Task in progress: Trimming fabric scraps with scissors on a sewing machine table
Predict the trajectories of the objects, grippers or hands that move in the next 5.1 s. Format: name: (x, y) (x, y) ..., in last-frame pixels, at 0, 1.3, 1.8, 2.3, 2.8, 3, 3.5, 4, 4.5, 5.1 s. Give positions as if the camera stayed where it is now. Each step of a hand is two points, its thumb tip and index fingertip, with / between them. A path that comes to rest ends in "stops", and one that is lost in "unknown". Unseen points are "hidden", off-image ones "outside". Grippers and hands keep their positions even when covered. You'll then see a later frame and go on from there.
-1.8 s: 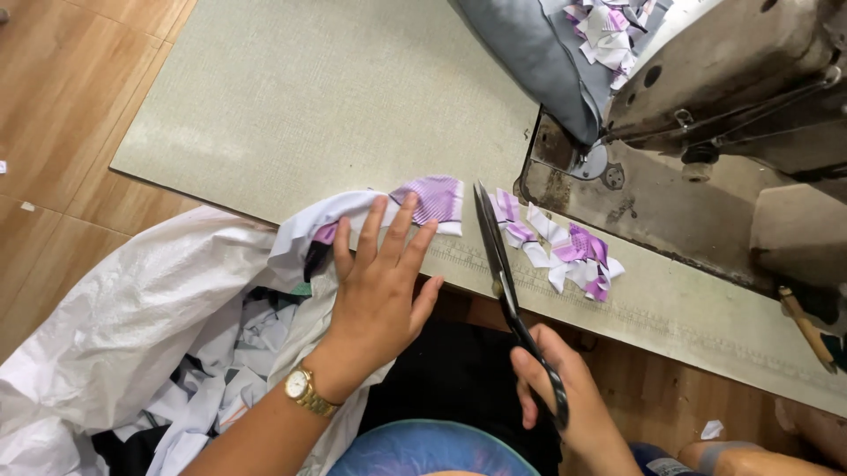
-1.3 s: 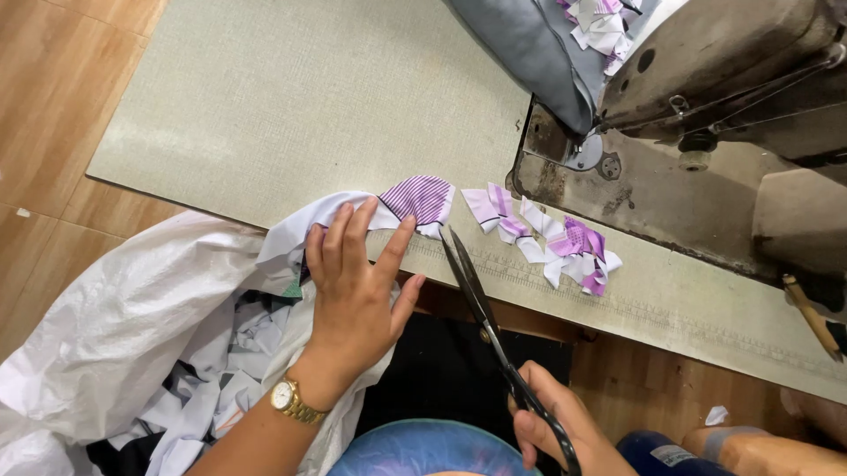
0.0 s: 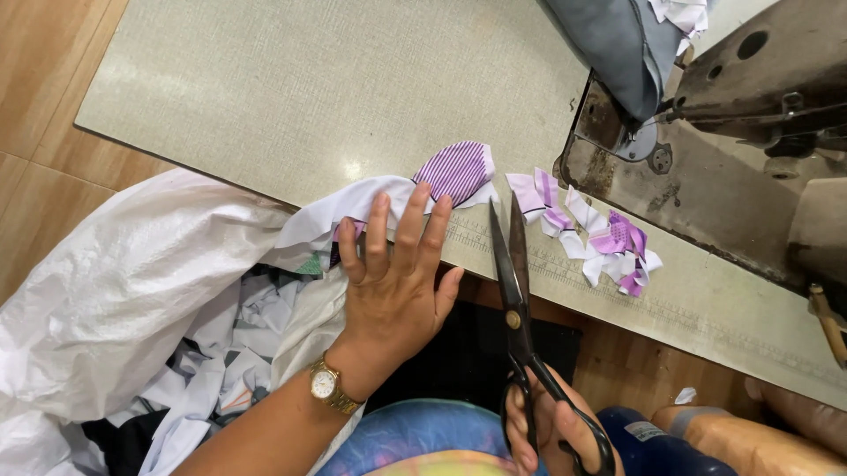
black tailor's scissors: (517, 324) (505, 290) (496, 265) (548, 308) (539, 309) (542, 312) (543, 313) (540, 306) stops
white, purple and black fabric piece: (384, 198) (386, 198) (386, 198) (431, 226) (409, 197) (384, 143) (358, 106) (422, 135) (469, 156) (388, 115)
short purple striped fabric strip: hidden hidden (479, 170) (551, 196) stops
left hand: (462, 265)/(447, 202) (465, 261)/(453, 199) (462, 268)/(453, 203) (460, 268)/(493, 227) (373, 185)/(388, 165) (380, 108)/(383, 95) (446, 16)/(411, 65) (393, 31)/(359, 35) (457, 197)/(494, 165) (423, 156)/(402, 87)
right hand: (559, 399)/(513, 388) (510, 356)/(523, 369) (495, 322)/(511, 336) (554, 377)/(562, 387) (544, 375)/(552, 384) (543, 376)/(553, 386) (543, 377)/(553, 386) (543, 375)/(556, 381) (542, 373)/(552, 379) (537, 371)/(551, 379)

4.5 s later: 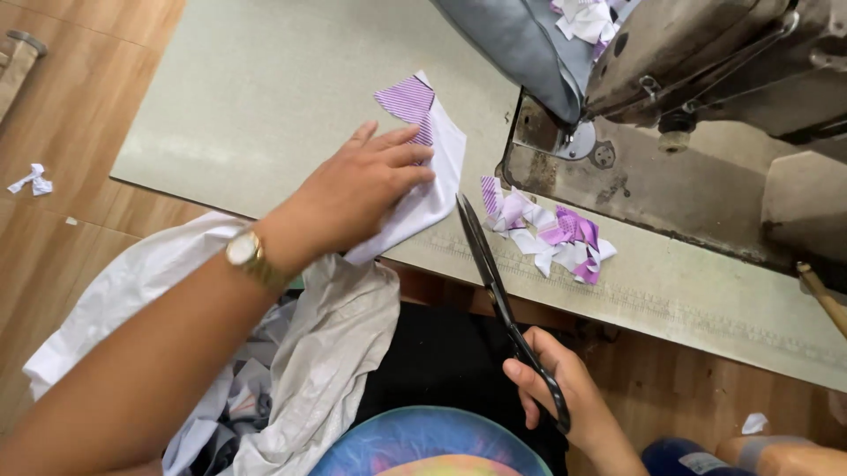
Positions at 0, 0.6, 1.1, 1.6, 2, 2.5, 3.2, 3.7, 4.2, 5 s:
black tailor's scissors: (500, 301) (496, 302) (501, 301) (503, 303) (503, 300) (496, 305) (463, 280) (464, 276) (455, 252) (454, 226)
white, purple and black fabric piece: (413, 172) (347, 147) (340, 135) (370, 156) (345, 148) (331, 164) (333, 188) stops
left hand: (405, 206)/(434, 177) (377, 177)/(353, 124) (365, 137)/(337, 77) (392, 166)/(380, 106) (371, 186)/(373, 160) (417, 230)/(402, 174) (409, 212)/(392, 179) stops
right hand: (505, 364)/(519, 371) (499, 362)/(517, 371) (502, 361)/(519, 369) (503, 360)/(516, 368) (501, 360)/(515, 372) (507, 367)/(501, 372) (470, 343)/(473, 355) (466, 332)/(479, 353) (454, 300)/(467, 322) (459, 272)/(477, 303)

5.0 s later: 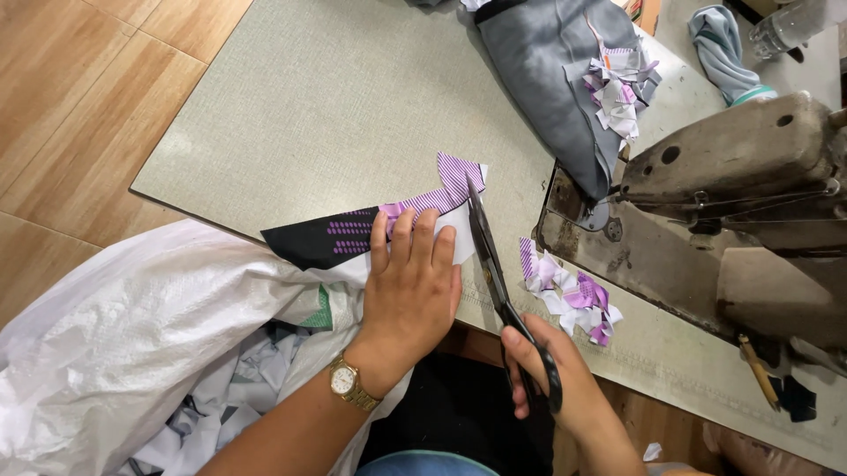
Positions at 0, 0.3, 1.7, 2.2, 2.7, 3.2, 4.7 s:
black tailor's scissors: (496, 284) (496, 275) (499, 337) (495, 331) (493, 309) (502, 305) (557, 388)
left hand: (457, 264)/(449, 228) (459, 265)/(450, 229) (461, 266)/(442, 206) (463, 264)/(444, 203) (462, 263)/(444, 202) (462, 268)/(445, 207) (514, 265)/(532, 216)
right hand: (501, 331)/(514, 362) (495, 317)/(518, 345) (512, 405)/(522, 418) (503, 392)/(523, 409) (496, 365)/(519, 384) (500, 354)/(521, 376) (560, 435)/(580, 449)

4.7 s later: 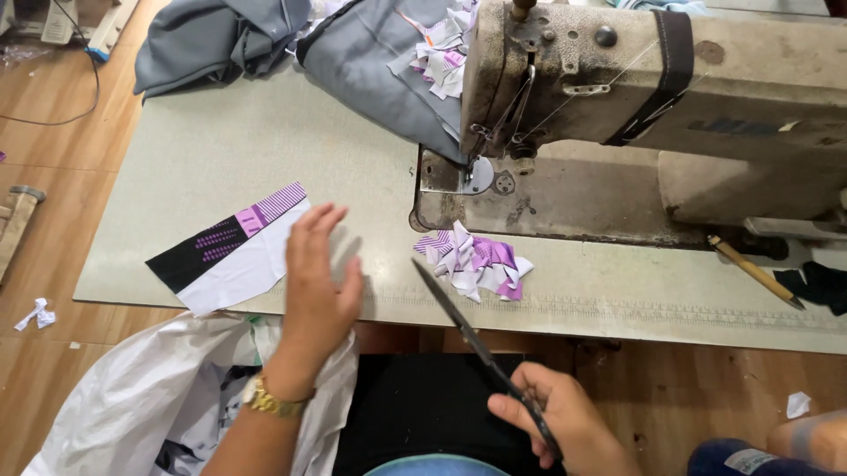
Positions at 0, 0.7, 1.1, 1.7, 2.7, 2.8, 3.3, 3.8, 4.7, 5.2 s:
black tailor's scissors: (482, 353) (615, 306) (497, 342) (448, 323) (434, 296) (432, 295) (437, 300) (430, 335) (412, 307) (391, 295)
white, purple and black fabric piece: (236, 251) (296, 258) (308, 267) (260, 270) stops
small pile of purple and white fabric scraps: (476, 263) (612, 209) stops
white fabric strip with striped tip: hidden hidden hidden hidden hidden hidden (348, 238) (364, 253) stops
left hand: (350, 256)/(344, 209) (341, 284)/(324, 240) (359, 303)/(332, 262) (392, 322)/(363, 269) (385, 321)/(359, 271) (385, 321)/(358, 271) (387, 326)/(356, 270) (388, 328)/(350, 277) stops
right hand: (492, 398)/(519, 407) (616, 343)/(621, 354) (522, 410)/(524, 416) (460, 381)/(476, 392) (447, 347)/(472, 357) (444, 344)/(469, 355) (449, 348)/(470, 362) (440, 392)/(467, 397) (424, 356)/(448, 365) (399, 339)/(425, 349)

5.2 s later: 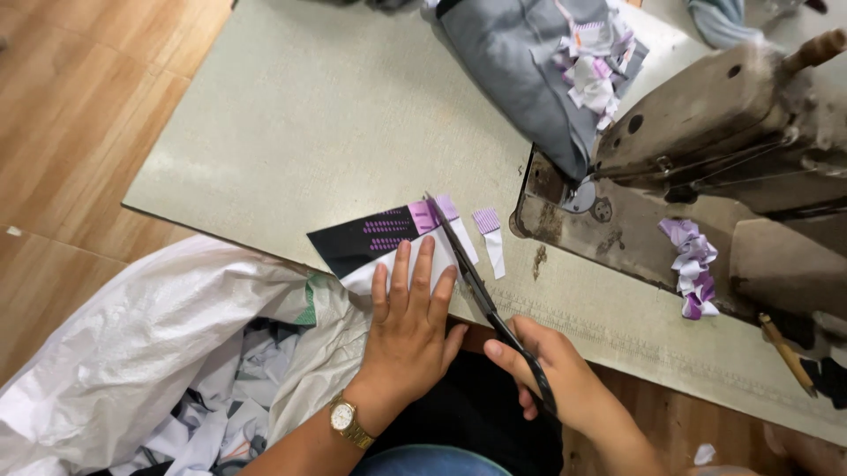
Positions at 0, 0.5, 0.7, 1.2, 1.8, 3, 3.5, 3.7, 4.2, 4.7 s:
black tailor's scissors: (482, 297) (511, 312) (522, 328) (533, 358) (557, 351) (493, 333) (482, 314) (481, 309) (478, 290) (511, 351)
white fabric strip with striped tip: (491, 242) (491, 242) (491, 242) (491, 242) (533, 253) (532, 260) stops
twisted white fabric strip with striped tip: (458, 227) (486, 245) (500, 267) (475, 262) (502, 248) stops
left hand: (464, 325)/(452, 269) (474, 333)/(454, 271) (480, 312)/(457, 258) (405, 281)/(380, 232) (412, 277)/(367, 220) (411, 282)/(375, 220) (412, 281)/(375, 220) (411, 280)/(374, 220) (411, 282)/(375, 221) (406, 263)/(380, 218)
right hand: (485, 347)/(507, 362) (521, 361)/(543, 390) (546, 382)/(533, 386) (558, 431)/(549, 402) (591, 429)/(572, 427) (515, 410)/(520, 419) (496, 378)/(504, 387) (498, 372)/(501, 384) (487, 344)/(501, 356) (532, 417)/(529, 420)

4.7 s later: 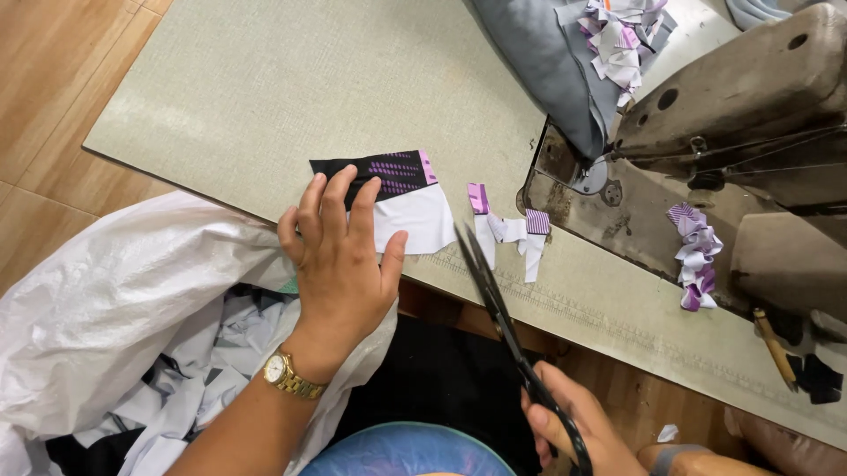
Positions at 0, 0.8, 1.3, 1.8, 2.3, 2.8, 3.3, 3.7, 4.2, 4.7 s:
black tailor's scissors: (508, 336) (477, 313) (471, 308) (469, 306) (466, 297) (462, 264) (495, 284) (481, 326) (470, 307) (453, 278)
white fabric strip with black and pink tip: hidden hidden hidden hidden hidden (435, 195) (468, 200) stops
right hand: (527, 406)/(521, 408) (486, 382)/(492, 389) (488, 381)/(491, 393) (480, 370)/(478, 380) (475, 361)/(480, 375) (467, 319)/(489, 337) (501, 338)/(522, 360) (499, 405)/(500, 408) (484, 377)/(506, 388) (464, 342)/(479, 356)

